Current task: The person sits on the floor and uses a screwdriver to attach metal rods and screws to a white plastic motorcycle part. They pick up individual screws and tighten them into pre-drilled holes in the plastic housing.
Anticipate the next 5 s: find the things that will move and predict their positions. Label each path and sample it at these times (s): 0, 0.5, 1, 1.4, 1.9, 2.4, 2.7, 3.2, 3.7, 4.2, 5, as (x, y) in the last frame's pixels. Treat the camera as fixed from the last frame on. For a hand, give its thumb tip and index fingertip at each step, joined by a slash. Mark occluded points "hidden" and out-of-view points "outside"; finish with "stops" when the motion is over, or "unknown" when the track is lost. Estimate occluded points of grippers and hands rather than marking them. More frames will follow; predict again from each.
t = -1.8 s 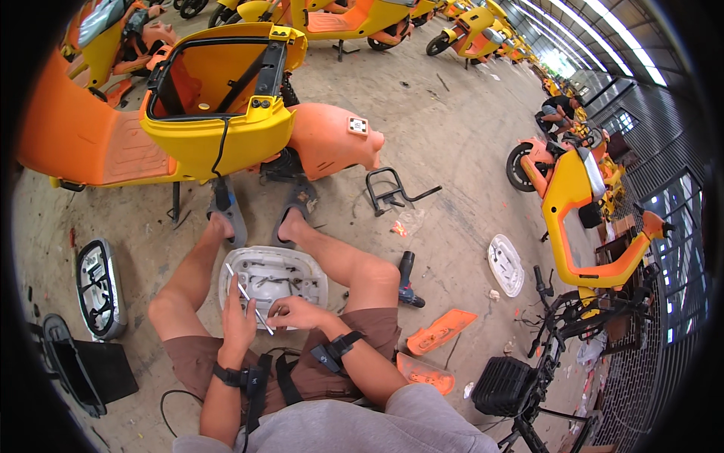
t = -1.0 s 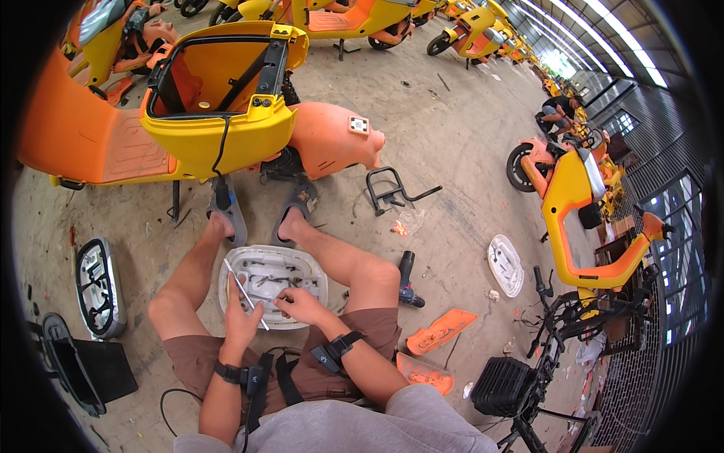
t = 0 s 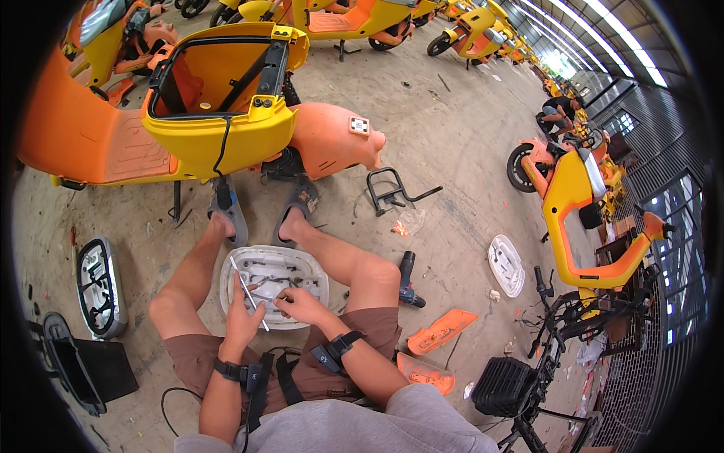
silver T-handle socket wrench: (250, 296) (250, 291) (266, 275) (271, 274) (280, 274) (271, 266) (276, 266) (256, 269) (256, 269) (261, 278) (252, 275)
left hand: (262, 306)/(233, 271) (264, 305)/(238, 267) (277, 300)/(259, 262) (285, 299)/(265, 263) (291, 297)/(277, 266) (281, 287)/(267, 260) (288, 292)/(283, 271) (281, 289)/(244, 258) (259, 294)/(254, 246) (266, 297)/(266, 259) (254, 371)/(255, 353)
right hand: (275, 302)/(279, 306) (274, 297)/(273, 297) (277, 278)/(279, 263) (269, 278)/(276, 260) (269, 282)/(275, 262) (268, 269)/(277, 258) (276, 269)/(282, 264) (255, 270)/(253, 257) (272, 257)/(260, 243) (277, 262)/(263, 260) (277, 269)/(278, 269)

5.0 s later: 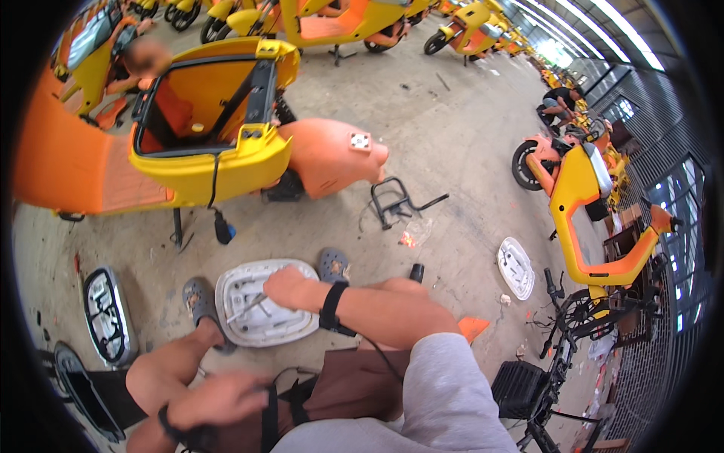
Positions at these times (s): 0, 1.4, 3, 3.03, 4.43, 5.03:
silver T-handle socket wrench: (256, 304) (245, 296) (262, 308) (263, 308) (268, 319) (282, 280)
left hand: (265, 404)/(264, 385) (224, 303)/(225, 297) (288, 339)/(264, 312) (289, 340)/(265, 312) (239, 325)/(241, 308) (227, 312)/(223, 293)
right hand: (280, 296)/(281, 295) (250, 303)/(261, 302) (246, 293)/(248, 279) (246, 290)/(248, 276) (268, 333)/(270, 326) (274, 285)/(276, 297)

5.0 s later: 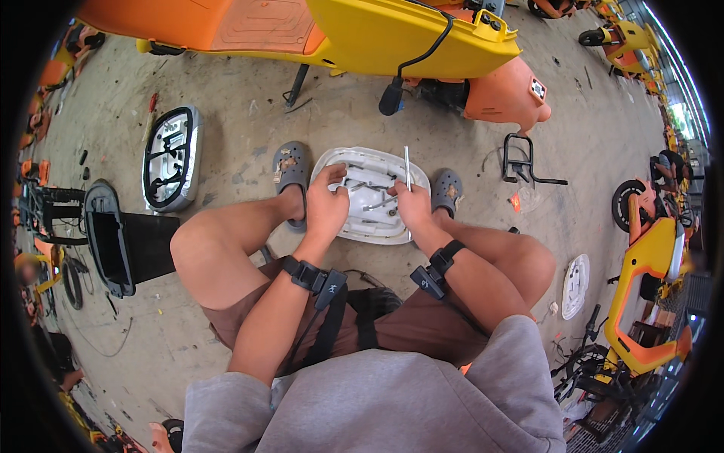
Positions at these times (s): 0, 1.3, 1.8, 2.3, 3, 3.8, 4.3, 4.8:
silver T-handle socket wrench: (407, 181) (425, 183) (433, 181) (435, 179) (421, 185) (405, 193) (404, 192) (395, 199)
left hand: (339, 190)/(343, 167) (395, 225)/(401, 224) (413, 252)/(421, 254) (402, 239)/(406, 240) (382, 224)/(383, 220) (374, 219)/(384, 211) (389, 227)/(397, 230) (398, 222)/(395, 232)
right hand: (397, 182)/(391, 195) (430, 156)/(400, 165) (454, 159)/(427, 155) (455, 164)/(435, 156) (438, 167)/(415, 163) (425, 157)/(389, 172) (392, 184)/(381, 188) (394, 201)/(386, 186)

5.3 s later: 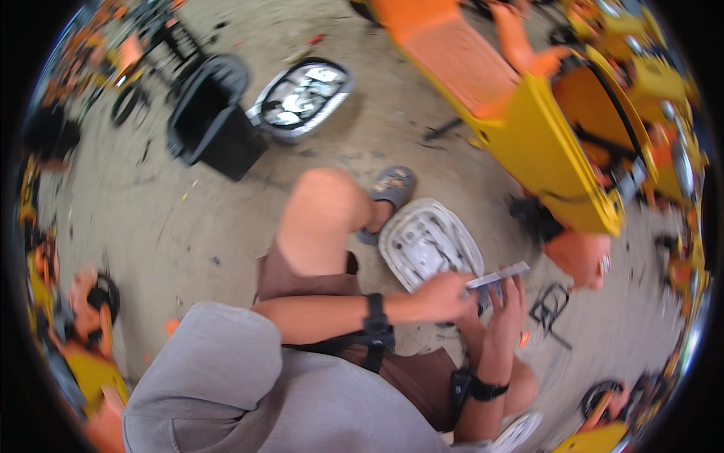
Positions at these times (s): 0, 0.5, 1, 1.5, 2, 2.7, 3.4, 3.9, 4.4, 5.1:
silver T-handle socket wrench: (490, 279) (518, 263) (518, 244) (509, 241) (452, 234) (445, 224) (439, 222) (428, 207) (432, 212) (489, 291)
left hand: (474, 296)/(469, 291) (509, 289)/(507, 284) (507, 311)/(515, 292) (500, 298)/(504, 283) (450, 248)/(449, 247) (434, 241)/(429, 243) (429, 240)/(425, 242) (418, 227)/(413, 228) (426, 232)/(422, 234) (472, 309)/(468, 308)
right hand: (513, 281)/(508, 268) (535, 281)/(523, 267) (506, 293)/(502, 282) (515, 288)/(510, 280) (491, 425)/(492, 418) (350, 397)/(361, 398) (297, 400)/(301, 399) (301, 393)/(299, 390) (514, 408)/(518, 399) (481, 290)/(482, 281)

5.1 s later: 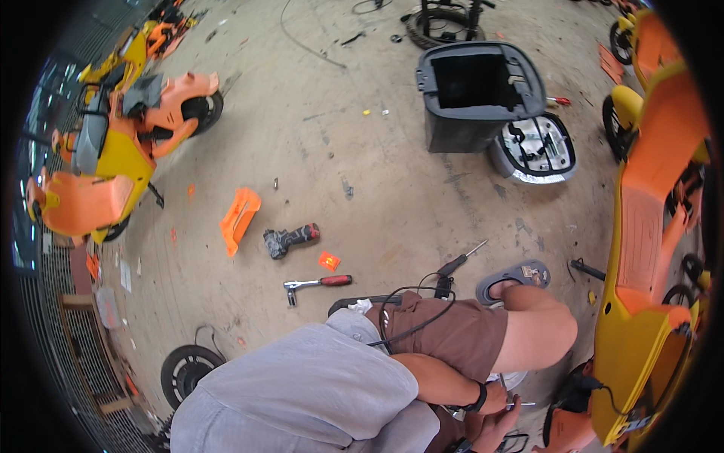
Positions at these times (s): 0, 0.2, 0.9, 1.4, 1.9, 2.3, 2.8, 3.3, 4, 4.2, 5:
silver T-handle socket wrench: (515, 404) (527, 413) hidden hidden hidden hidden hidden hidden hidden hidden hidden
ratchet wrench with red handle: (318, 282) (318, 282) (318, 282) (335, 274) (354, 198) (391, 240) (318, 110) (392, 258) outside (342, 127) (229, 11)
left hand: (493, 406)/(491, 403) (508, 424)/(507, 420) (328, 248)/(327, 244) (334, 282)/(331, 272) (376, 198)/(364, 196) (411, 238)/(397, 237) (356, 120)/(343, 120) (394, 257)/(388, 249) outside (373, 137)/(367, 131) (250, 65)/(254, 58)
right hand: (513, 400)/(516, 393) (521, 396)/(517, 388) (516, 388)/(512, 387) (518, 370)/(517, 368) (515, 359)/(514, 354) (512, 367)/(510, 360) (514, 366)/(513, 360) (511, 375)/(509, 371) (524, 363)/(518, 366) (523, 362)/(520, 362) (527, 369)/(524, 369)

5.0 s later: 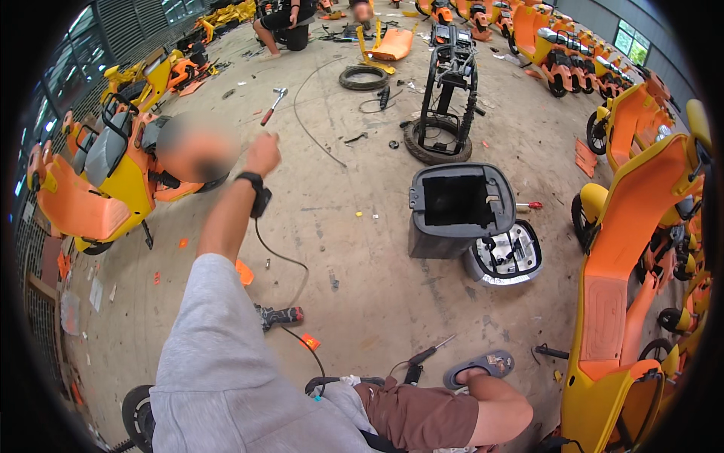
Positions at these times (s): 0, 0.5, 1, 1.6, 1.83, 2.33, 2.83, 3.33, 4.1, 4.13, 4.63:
silver T-handle socket wrench: hidden hidden hidden (491, 442) (497, 449) (496, 443) (486, 429) (499, 428) outside outside (504, 441)
ratchet wrench with red handle: (274, 105) (288, 78) hidden hidden hidden hidden hidden hidden hidden hidden hidden
left hand: (273, 151)/(277, 146) (432, 297)/(437, 293) (556, 435)/(548, 440) (544, 419)/(540, 422) (545, 416)/(541, 421) (544, 418)/(539, 422) (540, 416)/(534, 419) (536, 416)/(531, 419) outside outside outside
right hand: (491, 442)/(488, 443) (488, 438)/(483, 442) (484, 442)/(482, 445) (484, 445)/(482, 446) (492, 451)/outside (489, 449)/(485, 452) (490, 430)/(479, 432) (499, 432)/(483, 435) outside/(492, 444) outside/(492, 444) (506, 445)/(493, 433)

